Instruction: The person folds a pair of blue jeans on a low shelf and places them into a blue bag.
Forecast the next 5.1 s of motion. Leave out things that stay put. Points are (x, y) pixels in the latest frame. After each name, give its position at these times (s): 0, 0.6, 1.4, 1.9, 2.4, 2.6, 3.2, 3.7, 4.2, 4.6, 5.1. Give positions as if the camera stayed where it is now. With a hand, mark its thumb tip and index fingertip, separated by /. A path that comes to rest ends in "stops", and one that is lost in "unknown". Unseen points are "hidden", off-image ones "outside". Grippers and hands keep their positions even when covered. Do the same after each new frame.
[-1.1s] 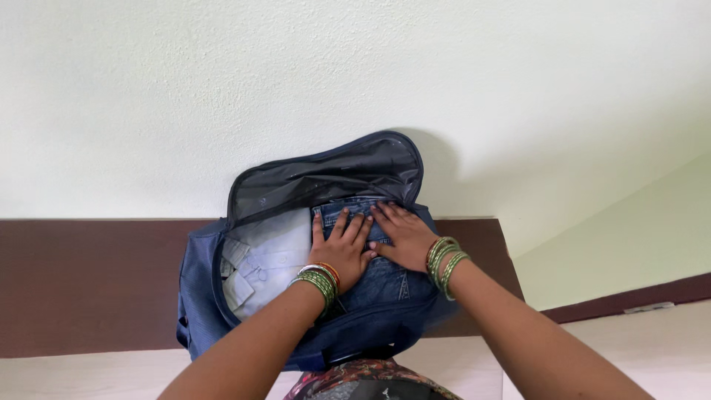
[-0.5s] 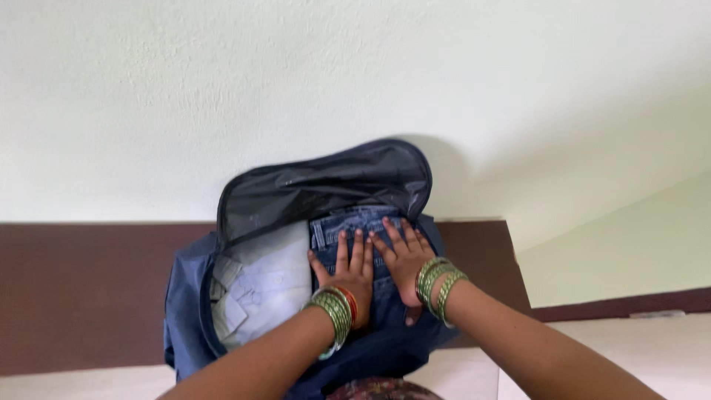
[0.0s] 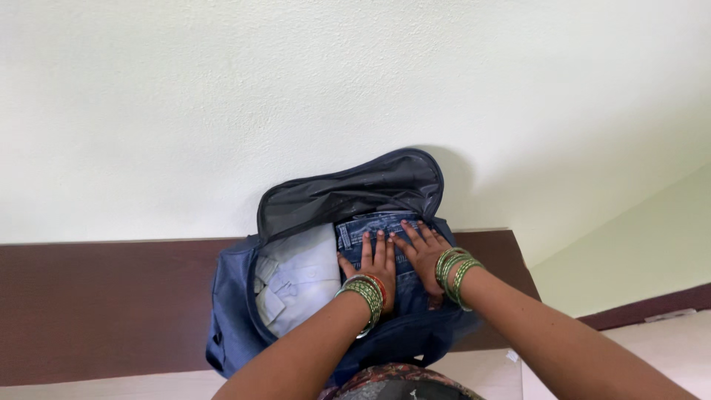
folded blue jeans: (393, 264) (400, 279) stops
left hand: (385, 293)/(388, 236) (352, 334)/(330, 257) (346, 332)/(338, 239) (349, 341)/(342, 249) (333, 354)/(330, 266) (331, 357)/(317, 268) (319, 360)/(306, 284) (303, 353)/(283, 291) (276, 354)/(256, 294) (233, 368)/(214, 308) (171, 371)/(151, 310)
right hand: (436, 310)/(394, 234) (359, 293)/(361, 244) (347, 311)/(344, 232) (348, 309)/(350, 241) (352, 309)/(368, 253) (354, 319)/(368, 255) (353, 311)/(349, 256) (331, 309)/(349, 260) (304, 327)/(323, 273) (258, 337)/(281, 281) (194, 346)/(218, 286)

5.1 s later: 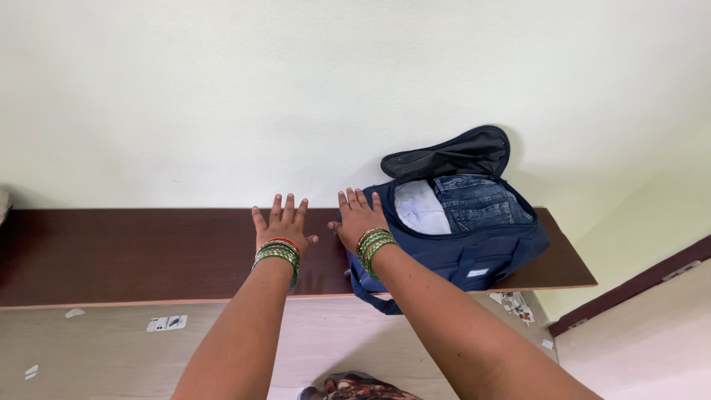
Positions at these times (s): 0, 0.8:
left hand: (318, 235)/(306, 200) (257, 234)/(243, 199)
right hand: (331, 223)/(343, 192) (268, 223)/(276, 189)

